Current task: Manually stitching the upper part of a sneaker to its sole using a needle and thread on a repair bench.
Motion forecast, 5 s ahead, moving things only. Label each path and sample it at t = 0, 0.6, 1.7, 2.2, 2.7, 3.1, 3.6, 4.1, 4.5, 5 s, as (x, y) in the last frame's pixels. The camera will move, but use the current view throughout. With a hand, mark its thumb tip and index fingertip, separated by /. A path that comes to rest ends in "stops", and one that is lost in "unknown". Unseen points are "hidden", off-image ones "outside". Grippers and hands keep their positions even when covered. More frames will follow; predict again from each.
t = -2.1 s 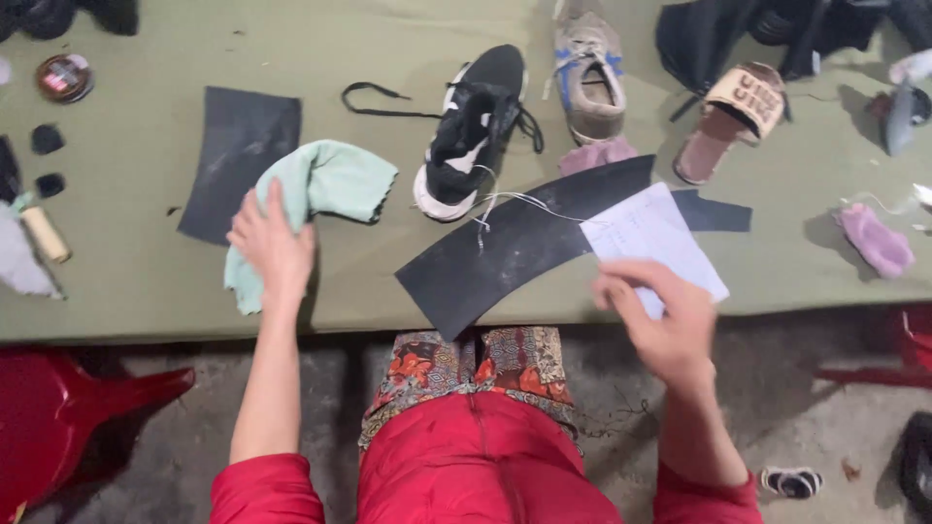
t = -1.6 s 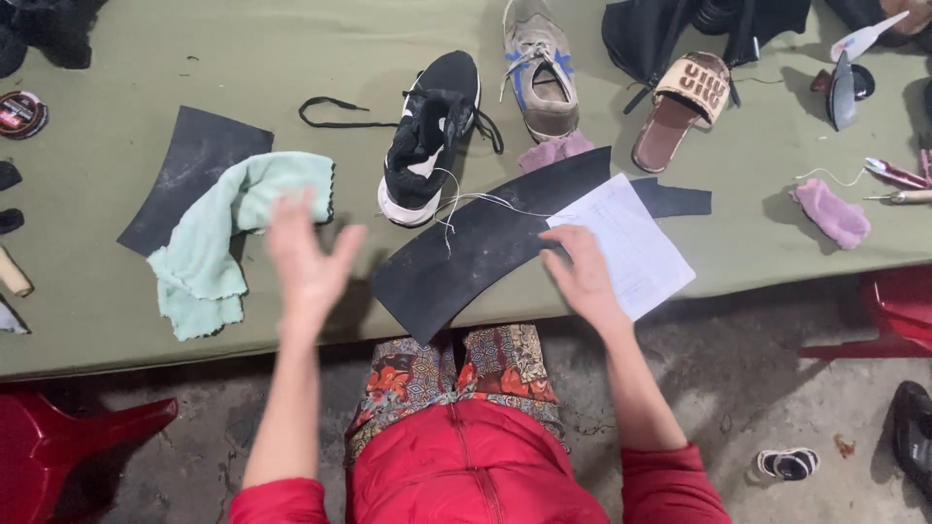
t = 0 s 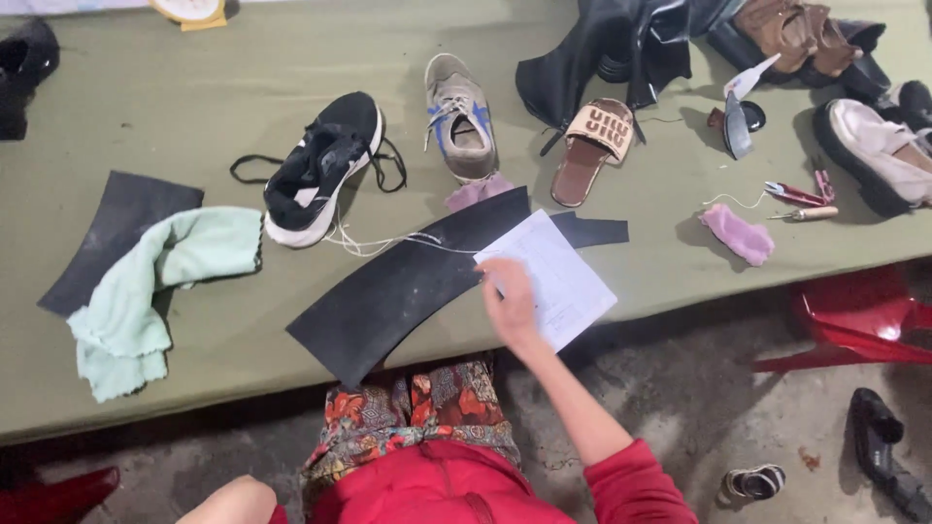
black sneaker with white sole: (323, 167) (323, 167) (323, 167) (323, 167) (323, 167) (323, 167) (323, 167) (323, 167) (318, 178) (328, 198)
long curved black rubber sheet: (415, 277) (423, 267) (65, 393) (31, 272) (3, 169) (94, 240) outside (40, 197) stops
white paper sheet: (548, 281) (549, 279) (500, 271) stops
white thread with needle: (376, 243) (376, 243) (300, 258) (305, 249) (299, 247) (290, 256) (297, 241) (282, 251) (326, 254) (314, 245)
right hand: (489, 275)/(478, 267) (546, 254)/(576, 243) (352, 249)/(356, 245) (358, 248)/(357, 244) (362, 251)/(356, 243) (310, 246)/(340, 211) (349, 213)/(348, 216) (344, 211)/(344, 215) (396, 194)/(388, 203) (351, 252)/(380, 185)

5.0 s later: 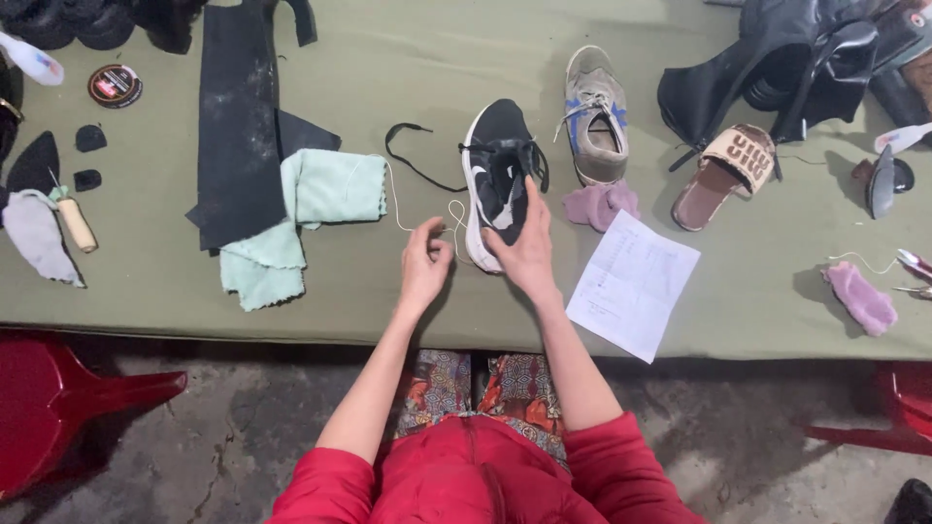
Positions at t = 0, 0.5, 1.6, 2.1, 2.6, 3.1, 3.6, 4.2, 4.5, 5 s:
black sneaker with white sole: (499, 180) (531, 184) (513, 176) (536, 189) (580, 239) (584, 256) (579, 255) (577, 253) (577, 255) (560, 234)
white thread with needle: (451, 218) (457, 226) (399, 222) (422, 228) (422, 228) (422, 228) (441, 230) (399, 228) (396, 243) (396, 243)
left hand: (446, 249)/(439, 220) (458, 236)/(461, 229) (450, 254)/(447, 223) (456, 261)/(463, 223) (481, 262)/(485, 236) (527, 271)/(512, 244) (500, 267)/(474, 244) (282, 218)/(278, 215) (473, 259)/(442, 216) (497, 245)/(473, 203)
right hand: (483, 232)/(529, 174) (537, 229)/(590, 202) (465, 283)/(457, 268) (497, 294)/(485, 269) (496, 268)/(503, 261) (526, 265)/(530, 272) (533, 277)/(530, 263) (533, 275)/(531, 261) (537, 271)/(533, 256) (502, 253)/(497, 244)

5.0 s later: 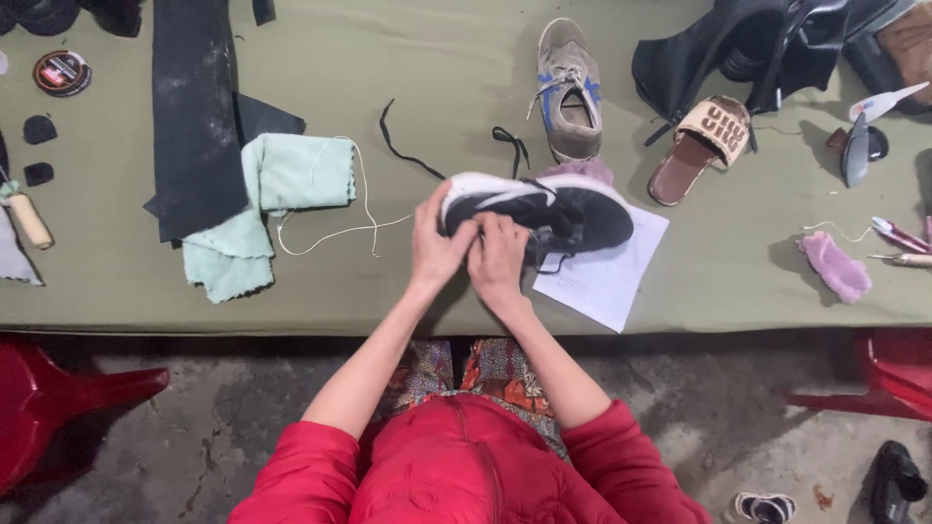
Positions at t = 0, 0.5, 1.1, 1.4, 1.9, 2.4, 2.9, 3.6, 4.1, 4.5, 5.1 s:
black sneaker with white sole: (536, 213) (506, 177) (504, 184) (506, 205) stops
white thread with needle: (370, 226) (356, 228) (470, 235) (363, 218) stops
wooden-handled stitching awl: (907, 259) (907, 259) (907, 259) (907, 259) (907, 259) (907, 259) (907, 259) (916, 253) (916, 249) (921, 265) (755, 230)
left hand: (473, 226)/(447, 184) (412, 195)/(404, 175) (430, 195)/(407, 176) (451, 207)/(417, 172) (444, 202)/(410, 165) (439, 204)/(409, 169) (441, 204)/(411, 168) (444, 207)/(414, 169) (446, 204)/(417, 166) (445, 205)/(416, 168) (443, 172)/(421, 160)
right hand: (478, 234)/(473, 225) (439, 214)/(441, 217) (495, 253)/(496, 256) (542, 312)/(538, 304) (765, 261)/(782, 254) (854, 249)/(890, 243) (862, 247)/(871, 263) (862, 266)/(869, 272) (871, 258)/(873, 269) (880, 252)/(883, 253) (776, 178)/(802, 133)

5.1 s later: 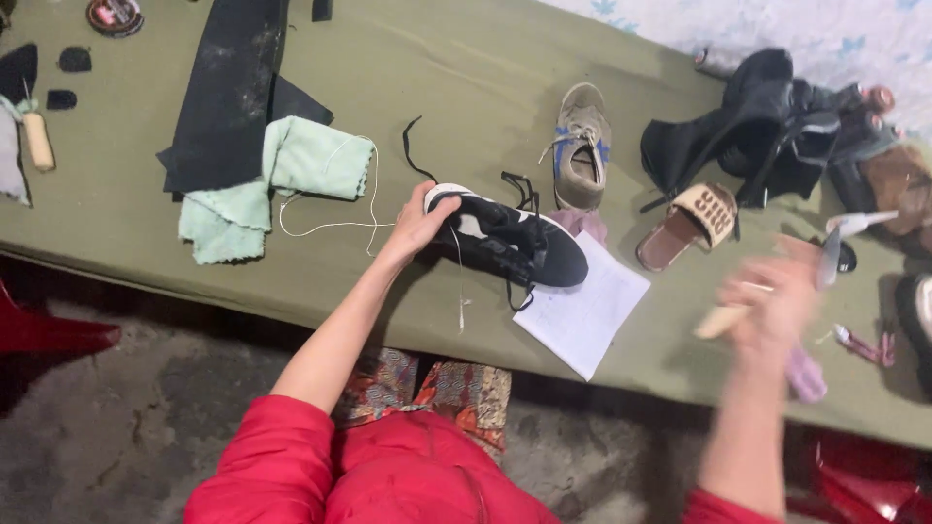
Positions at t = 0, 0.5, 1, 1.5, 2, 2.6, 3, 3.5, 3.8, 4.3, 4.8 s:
black sneaker with white sole: (505, 237) (497, 234) (499, 244) (503, 259) (466, 284) (477, 279) (482, 277) (483, 275) (483, 275) (468, 284) (474, 281)
white thread with needle: (364, 224) (337, 224) (368, 195) stops
wooden-handled stitching awl: (727, 316) hidden hidden hidden (479, 264) (480, 248) (489, 253) (546, 246) (504, 247) (493, 243) (483, 235)
left hand: (454, 201)/(435, 185) (411, 214)/(424, 179) (375, 124)/(378, 119) (460, 212)/(456, 186) (431, 211)/(440, 196) (449, 217)/(455, 194) (461, 223)/(447, 205) (505, 332)/(502, 319) (443, 221)/(445, 209) (449, 209)/(450, 198) (453, 212)/(455, 194)
right hand: (751, 274)/(779, 239) (493, 230)/(481, 205) (486, 249)/(497, 242) (464, 260)/(471, 247) (471, 261)/(470, 224) (472, 262)/(475, 231) (488, 263)/(485, 238) (544, 256)/(539, 231) (499, 259)/(495, 235) (491, 257)/(490, 240) (482, 246)/(482, 229)

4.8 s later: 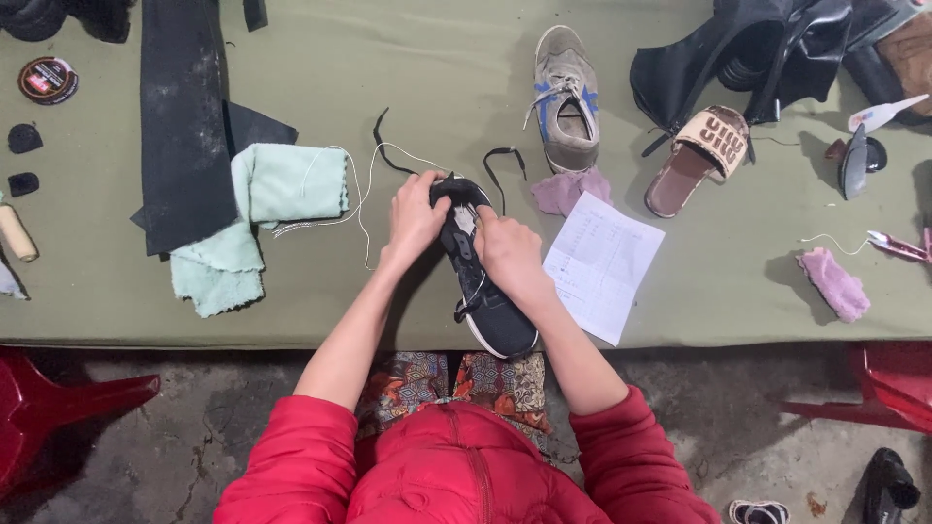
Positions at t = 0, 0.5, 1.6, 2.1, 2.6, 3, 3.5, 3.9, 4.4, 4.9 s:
black sneaker with white sole: (482, 265) (483, 265) (479, 263) (482, 269) (482, 260) (476, 240) (470, 244) (481, 247) (502, 264) (490, 274)
wooden-handled stitching awl: (479, 221) (479, 224) (473, 218) (474, 224) (480, 234) (482, 291) (474, 288) (486, 288) (480, 263) (483, 234)
left hand: (445, 199)/(443, 179) (447, 202)/(446, 182) (443, 194)/(441, 178) (451, 205)/(453, 180) (450, 203)/(448, 176) (457, 259)/(432, 240) (443, 268)/(423, 228) (442, 252)/(427, 227) (435, 241)/(434, 203) (447, 211)/(449, 192)
right hand: (481, 230)/(478, 211) (481, 237)/(480, 218) (475, 229)/(473, 210) (474, 240)/(474, 220) (478, 239)/(476, 213) (474, 284)/(480, 260) (467, 284)/(470, 262) (477, 282)/(480, 275) (474, 265)/(479, 239) (478, 241)/(488, 227)

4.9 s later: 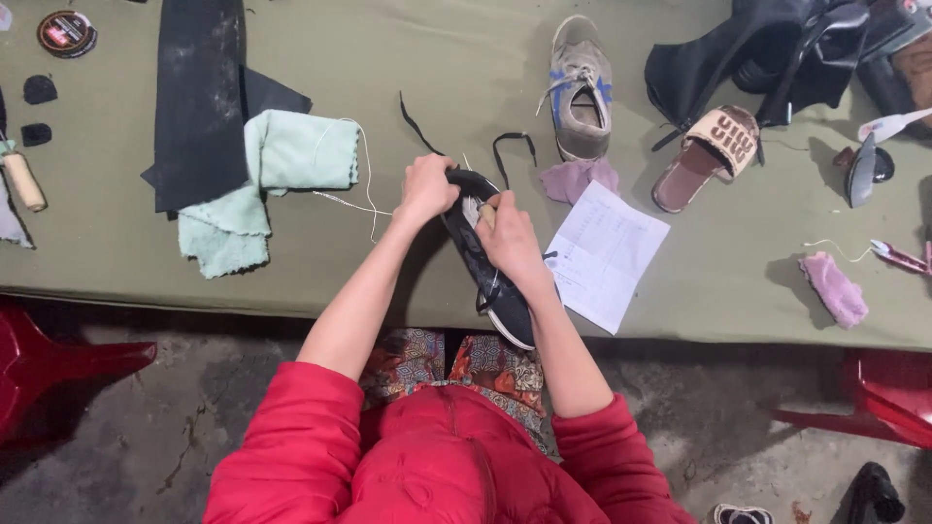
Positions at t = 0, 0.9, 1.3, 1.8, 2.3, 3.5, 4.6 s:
wooden-handled stitching awl: (488, 215) (479, 223) (476, 218) (473, 214) (476, 212) (479, 220) (478, 247)
left hand: (453, 192)/(456, 174) (450, 194)/(452, 177) (450, 193)/(452, 177) (448, 194)/(452, 180) (455, 191)/(455, 182) (453, 194)/(456, 185) (449, 224)/(449, 189)
right hand: (482, 221)/(493, 209) (477, 234)/(483, 218) (475, 231)/(480, 215) (472, 226)/(480, 214) (472, 215)/(482, 209) (472, 218)/(482, 214) (471, 246)/(484, 224)

